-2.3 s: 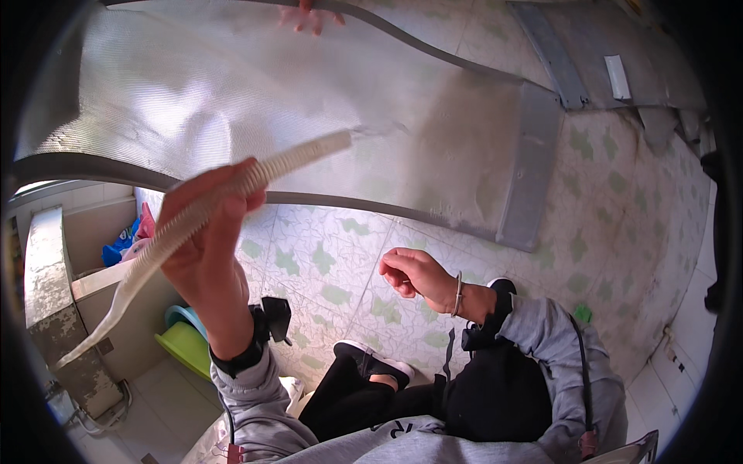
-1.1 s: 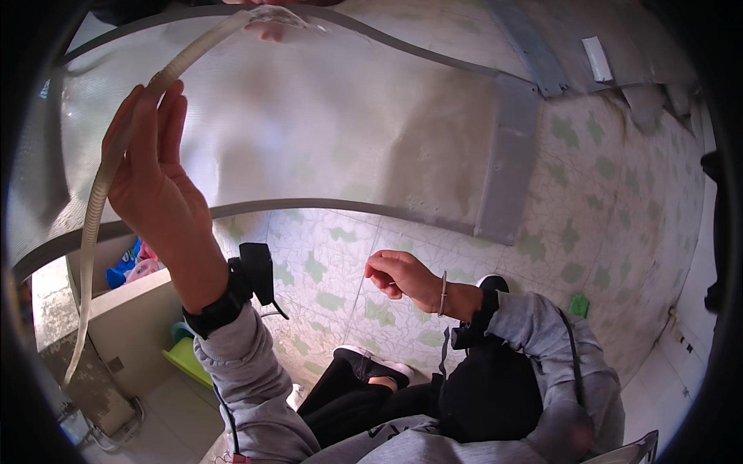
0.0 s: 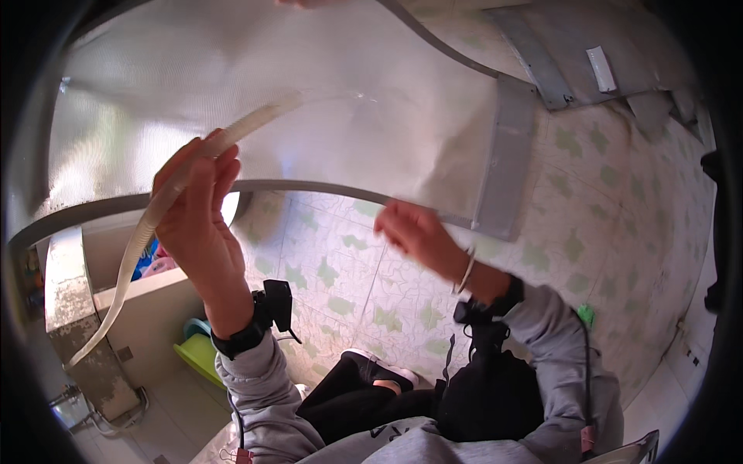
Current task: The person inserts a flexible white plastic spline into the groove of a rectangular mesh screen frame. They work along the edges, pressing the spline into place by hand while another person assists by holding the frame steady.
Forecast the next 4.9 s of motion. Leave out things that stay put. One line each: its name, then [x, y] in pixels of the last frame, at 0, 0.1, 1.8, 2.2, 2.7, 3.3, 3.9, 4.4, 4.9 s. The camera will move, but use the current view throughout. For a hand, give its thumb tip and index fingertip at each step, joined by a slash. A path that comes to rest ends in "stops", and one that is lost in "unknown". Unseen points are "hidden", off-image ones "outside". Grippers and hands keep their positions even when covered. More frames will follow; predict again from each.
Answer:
white corrugated hose: [166, 195] [170, 202] [199, 220] [192, 209] [189, 210] [149, 197] [109, 211] [180, 223] [167, 266]
gray-edged mesh screen: [255, 93] [255, 93] [353, 122] [326, 128] [279, 144] [270, 110] [265, 119] [272, 134] [258, 98]
left hand: [193, 156]/[191, 136] [204, 166]/[202, 148] [338, 160]/[333, 160] [263, 166]/[263, 163] [170, 195]/[168, 181] [142, 192]/[144, 177] [151, 188]/[151, 171] [157, 189]/[153, 170] [162, 189]/[160, 171]
right hand: [382, 232]/[380, 249] [380, 192]/[376, 210] [303, 148]/[294, 135] [307, 127]/[299, 115] [289, 111]/[284, 102] [282, 55]/[265, 46] [281, 34]/[262, 27] [261, 111]/[251, 104] [204, 191]/[197, 183]

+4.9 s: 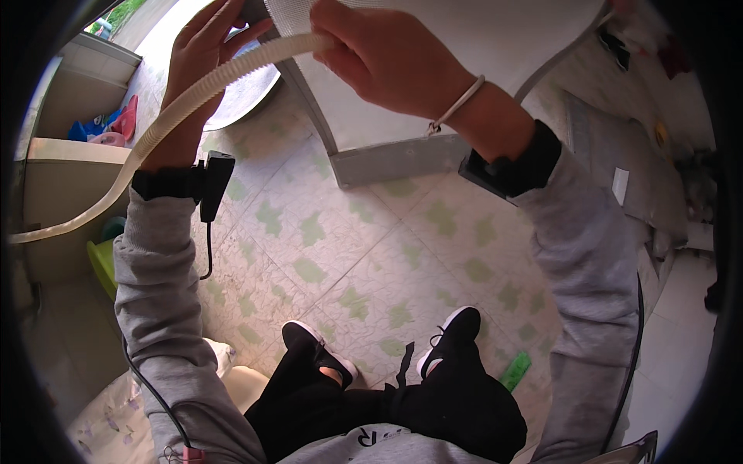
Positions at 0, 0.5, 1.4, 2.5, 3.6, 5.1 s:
white corrugated hose: [168, 119] [192, 111] [195, 131] [273, 86] [141, 120] [165, 209]
gray-edged mesh screen: [424, 17] [388, 22] [392, 47] [395, 50] outside outside
left hand: [218, 16]/outside [224, 7]/outside [195, 21]/[217, 5] [191, 28]/[197, 9] [260, 48]/[269, 41] [276, 148]/[250, 103]
right hand: [321, 49]/[328, 32] [372, 79]/[388, 66] [358, 141]/[367, 123] [492, 116]/[499, 100] outside [365, 129]/[364, 122]

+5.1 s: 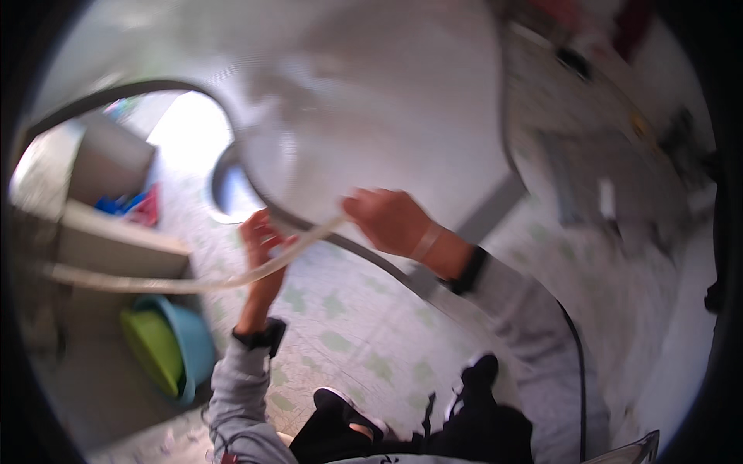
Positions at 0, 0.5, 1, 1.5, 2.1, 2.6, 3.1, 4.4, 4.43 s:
white corrugated hose: [215, 284] [256, 280] [232, 275] [178, 276] [147, 249] [188, 315] [199, 286] [216, 281] [217, 282]
gray-edged mesh screen: [325, 87] [380, 122] stops
gray-edged mesh screen: [609, 186] [609, 186] [609, 186] [622, 177] [615, 192] [558, 209] [512, 230] stops
white scrub brush: [606, 197] [606, 197] [606, 197] [606, 197] [579, 223] [466, 260] [431, 269] [384, 267] [385, 265]
left hand: [293, 240]/[270, 207] [325, 258]/[327, 243] [309, 255]/[311, 243] [285, 253]/[279, 239] [281, 257]/[278, 242] [270, 283]/[270, 271] [291, 250]/[288, 240] [333, 270]/[334, 262] [333, 272]/[335, 264]
right hand: [355, 219]/[353, 214] [379, 270]/[377, 262] [559, 241]/[567, 236] [550, 220]/[573, 203] [501, 265]/[529, 238] [369, 307]/[398, 279] [426, 288]/[433, 266] [395, 292]/[403, 247] [395, 290]/[403, 244]

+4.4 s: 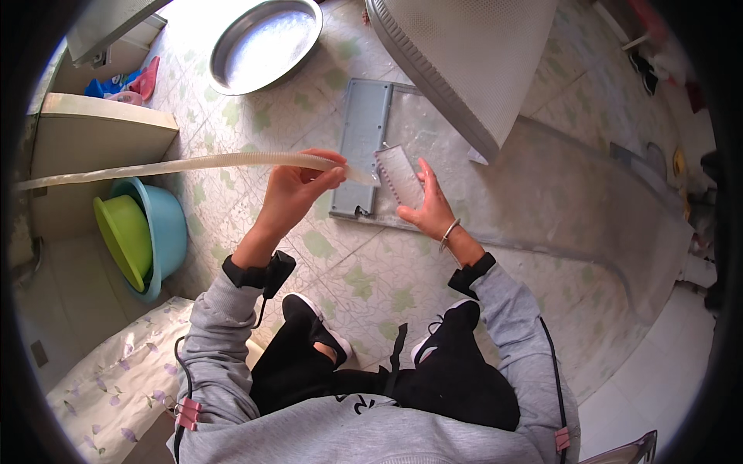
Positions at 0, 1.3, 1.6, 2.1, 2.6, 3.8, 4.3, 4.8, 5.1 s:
white corrugated hose: [192, 164] [197, 151] [201, 160] [195, 161] [183, 142] [211, 86] [200, 122] [298, 19] [217, 53]
gray-edged mesh screen: [540, 191] [540, 191] [540, 191] [540, 191] [540, 191] [528, 187] [520, 177] [566, 177] [568, 181]
white scrub brush: [399, 177] [398, 175] [406, 170] [398, 236] [408, 252] stops
left hand: [338, 170]/[342, 161] [352, 164]/[353, 153] [329, 147]/[331, 135] [326, 143]/[326, 132] [324, 146]/[324, 132] [343, 175]/[347, 170] [352, 175]/[350, 159] [365, 197]/[356, 169] [367, 203]/[358, 173]
right hand: [399, 207]/[422, 159] [417, 175]/[389, 174] [401, 197]/[418, 161] [418, 253]/[403, 225] [336, 147]/[335, 129] [379, 126]/[386, 117] [352, 123]/[360, 115] [418, 46]/[428, 39] [423, 40]/[428, 29]

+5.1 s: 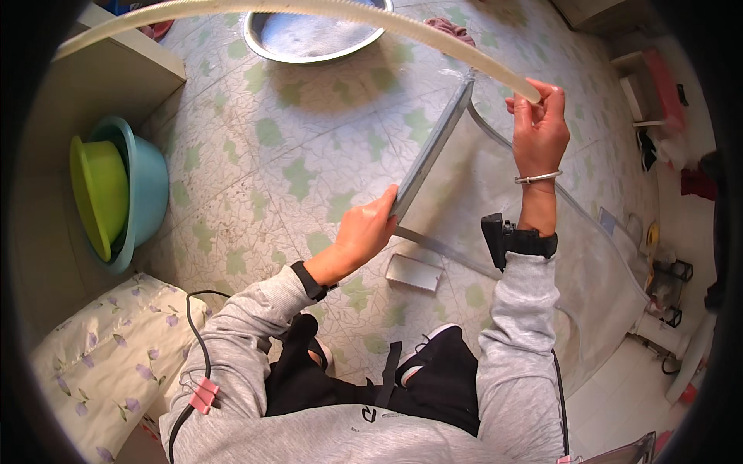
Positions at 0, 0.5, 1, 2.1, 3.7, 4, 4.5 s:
white corrugated hose: [296, 5] [273, 61] [259, 99] outside [234, 22] [154, 30] outside
gray-edged mesh screen: [567, 238] [546, 230] [543, 240] [558, 245] [517, 218] [474, 181] [451, 131]
left hand: [393, 219]/[393, 188] [385, 161]/[379, 149] [400, 143]/[394, 140] [282, 110]/[290, 93] [199, 49]/[201, 36] [215, 23]/[217, 11] [213, 5]/outside
right hand: [519, 93]/[527, 86] [441, 156]/[449, 150] [423, 169]/[434, 163] [564, 95]/[574, 96] [461, 60]/[475, 55] [448, 28]/[455, 22] outside

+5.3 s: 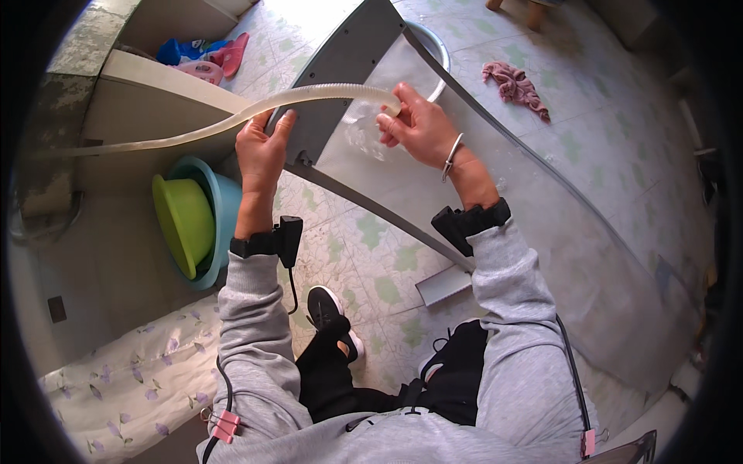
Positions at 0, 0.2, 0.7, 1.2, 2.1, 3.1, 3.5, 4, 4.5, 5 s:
white corrugated hose: [232, 121] [239, 115] [260, 99] [303, 94] [299, 88] [249, 138] [275, 117] [261, 111] [287, 125] [301, 156]
gray-edged mesh screen: [499, 191] [502, 190] [527, 208] [516, 207] [508, 195] [507, 192] [496, 195] [499, 190] [502, 201] [510, 206]
left hand: [288, 112]/[282, 103] [291, 107]/[286, 99] [290, 95]/[285, 84] [271, 110]/[272, 101] [278, 113]/[277, 104] [289, 118]/[286, 108] [286, 114]/[282, 104] [286, 104]/[281, 94] [283, 100]/[278, 94] [285, 98]/[281, 91]
right hand: [379, 115]/[390, 107] [374, 124]/[386, 115] [389, 148]/[397, 133] [516, 90]/[523, 86] [511, 80]/[516, 73] [388, 57]/[387, 44] [462, 93]/[466, 86] [411, 159]/[423, 152] [485, 203]/[491, 195] [477, 195]/[485, 187]

